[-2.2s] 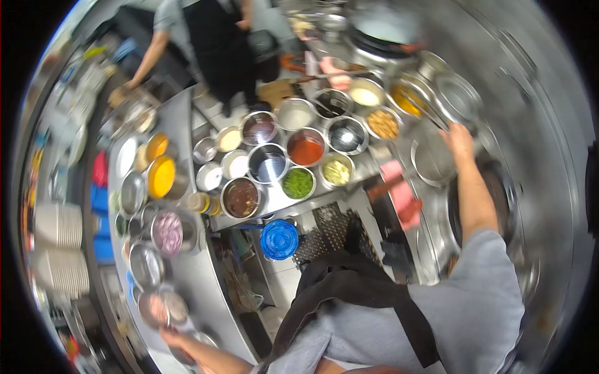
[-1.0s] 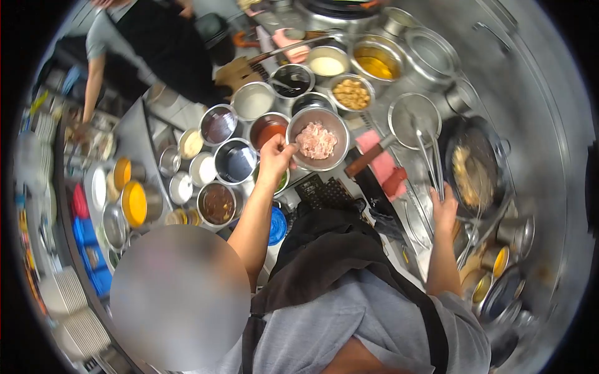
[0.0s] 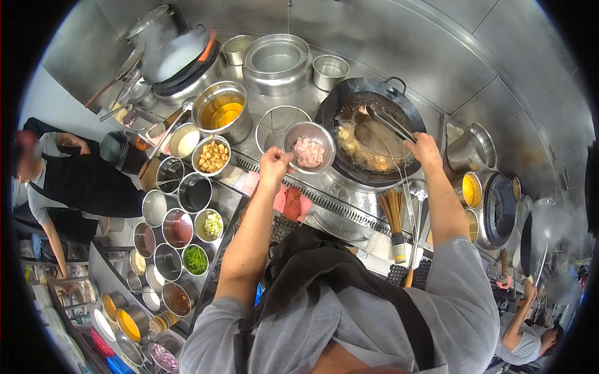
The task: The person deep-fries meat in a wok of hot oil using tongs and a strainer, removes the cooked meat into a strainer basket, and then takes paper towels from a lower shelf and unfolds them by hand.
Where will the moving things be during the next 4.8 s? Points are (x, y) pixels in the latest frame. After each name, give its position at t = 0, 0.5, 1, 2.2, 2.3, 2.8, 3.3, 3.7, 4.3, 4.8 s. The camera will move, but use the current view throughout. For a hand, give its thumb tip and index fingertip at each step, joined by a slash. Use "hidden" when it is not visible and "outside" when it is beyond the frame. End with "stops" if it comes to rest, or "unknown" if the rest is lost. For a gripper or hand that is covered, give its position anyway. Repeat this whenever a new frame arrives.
small steel mixing bowl: (308, 148) (291, 146) (313, 142) (323, 130) (321, 124) (325, 105) (323, 110) (324, 106) (314, 103) (312, 115)
long metal tongs: (392, 123) (359, 176) (381, 148) (375, 149) (378, 134) (389, 103) (369, 129) (380, 116) (392, 110) (396, 120)
left hand: (290, 155)/(284, 159) (272, 156)/(265, 160) (295, 148)/(288, 151) (304, 135)/(297, 139) (302, 131)/(295, 136) (311, 114)/(306, 118) (306, 117)/(300, 122) (310, 108)/(302, 112) (297, 110)/(291, 113) (298, 118)/(292, 122)
right hand: (407, 142)/(415, 136) (390, 209)/(399, 186) (411, 186)/(417, 172) (402, 168)/(404, 154) (407, 158)/(410, 147) (405, 119)/(414, 118) (399, 155)/(404, 134) (407, 138)/(410, 127) (408, 138)/(417, 126) (413, 144)/(418, 137)

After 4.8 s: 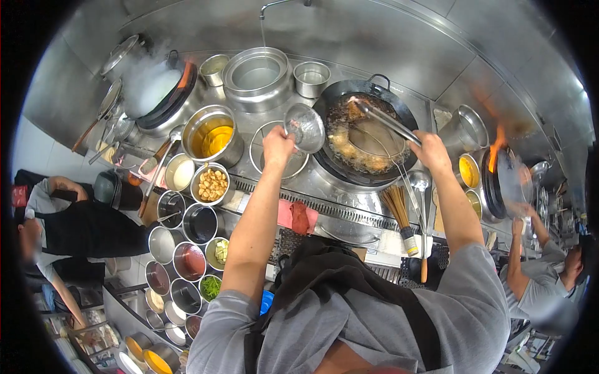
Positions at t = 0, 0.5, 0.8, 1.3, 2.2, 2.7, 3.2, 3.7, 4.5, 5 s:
small steel mixing bowl: (304, 129) (280, 166) (264, 200) (234, 267) (290, 221) (265, 234) (252, 330) outside outside hidden
long metal tongs: (388, 122) (414, 107) (358, 128) (285, 234) (385, 135) (385, 118) hidden hidden hidden (261, 180)
left hand: (291, 134)/(286, 140) (263, 180)/(260, 185) (253, 218)/(252, 224) (238, 280)/(239, 285) (276, 236)/(274, 244) (256, 254)/(255, 261) (253, 341)/(256, 347) outside outside (278, 335)/(278, 333)
right hand: (409, 143)/(412, 135) (429, 148)/(435, 142) (382, 177)/(381, 167) (324, 250)/(317, 233) (409, 165)/(413, 155) (401, 154)/(407, 142) (278, 202)/(292, 199) (276, 244)/(278, 230) (279, 288)/(278, 283) (346, 288)/(347, 281)

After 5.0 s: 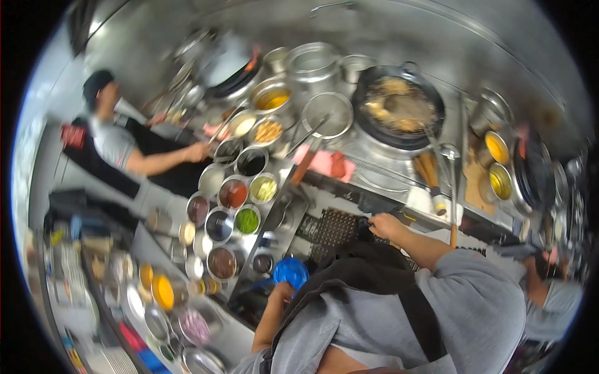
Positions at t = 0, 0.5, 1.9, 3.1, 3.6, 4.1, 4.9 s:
metal-handled mesh skimmer: (405, 106) (405, 106) (398, 96) (394, 98) (391, 101) (396, 110) (409, 76)
left hand: (294, 285)/(294, 285) (320, 232)/(319, 232) (294, 237)/(293, 236) (295, 150)/(295, 148) (316, 150)/(315, 148) (314, 169)/(314, 165) (291, 154)/(291, 150)
right hand: (371, 229)/(372, 224) (402, 228)/(403, 225) (415, 147)/(418, 135) (425, 149)/(424, 136) (424, 152)/(423, 138) (440, 164)/(437, 148) (417, 125)/(416, 123)

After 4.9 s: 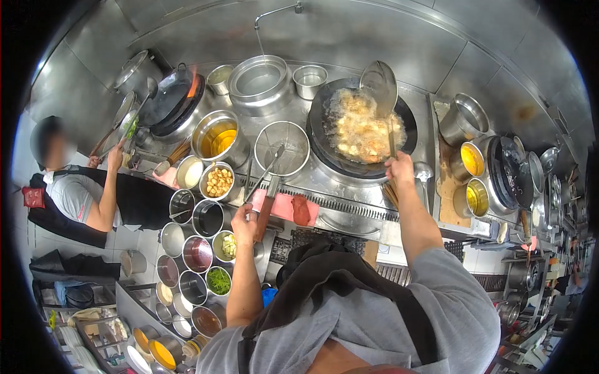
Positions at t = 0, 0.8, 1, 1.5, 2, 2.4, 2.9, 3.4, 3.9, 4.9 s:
metal-handled mesh skimmer: (378, 90) (351, 97) (345, 94) (343, 104) (335, 104) (328, 107) (301, 113) (338, 111) (329, 117) (360, 120)
left hand: (251, 212)/(249, 207) (264, 220)/(258, 215) (265, 217)/(259, 213) (271, 218)/(271, 217) (274, 218)/(274, 215) (274, 224)/(274, 221) (277, 224)/(277, 220) (277, 226)/(276, 224) stops
right hand: (392, 160)/(391, 157) (368, 168)/(365, 167) (367, 167)/(364, 167) (359, 183)/(354, 182) (351, 187)/(347, 184) (352, 200)/(348, 189) (348, 211)/(343, 199) (376, 212)/(371, 198) (374, 210)/(369, 202) (392, 213)/(392, 203)

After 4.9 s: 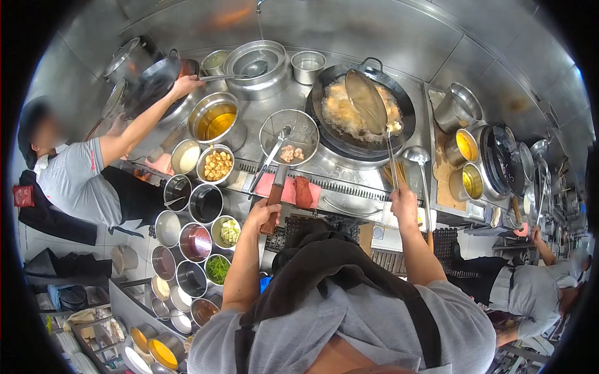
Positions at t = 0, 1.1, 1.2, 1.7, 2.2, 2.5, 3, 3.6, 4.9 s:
metal-handled mesh skimmer: (366, 101) (372, 107) (373, 105) (371, 103) (375, 97) (358, 95) (367, 110) (341, 98) (348, 96)
right hand: (398, 191)/(397, 181) (383, 183)/(380, 177) (384, 181)/(381, 176) (395, 186)/(391, 180) (409, 189)/(406, 180) (386, 178)/(381, 173) (403, 206)/(397, 199) (394, 200)/(386, 188) (381, 185)/(377, 180)

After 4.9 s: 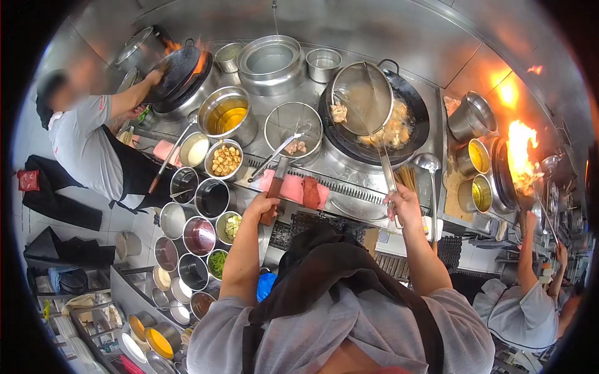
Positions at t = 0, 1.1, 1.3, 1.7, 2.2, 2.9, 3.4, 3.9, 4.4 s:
metal-handled mesh skimmer: (362, 99) (401, 94) (424, 106) (390, 104) (383, 105) (383, 106) (383, 105) (385, 112) (383, 107)
left hand: (279, 199)/(277, 198) (284, 200)/(281, 196) (284, 201)/(283, 197) (285, 203)/(283, 200) (285, 203)/(284, 200) (284, 203)/(283, 199) (282, 200)/(277, 195) (319, 150)/(319, 146) (339, 120)/(337, 119)
right hand: (390, 193)/(386, 188) (422, 196)/(420, 184) (433, 205)/(433, 194) (401, 191)/(398, 186) (399, 191)/(395, 185) (411, 196)/(406, 186) (414, 197)/(409, 192) (423, 202)/(416, 196) (420, 195)/(414, 190)

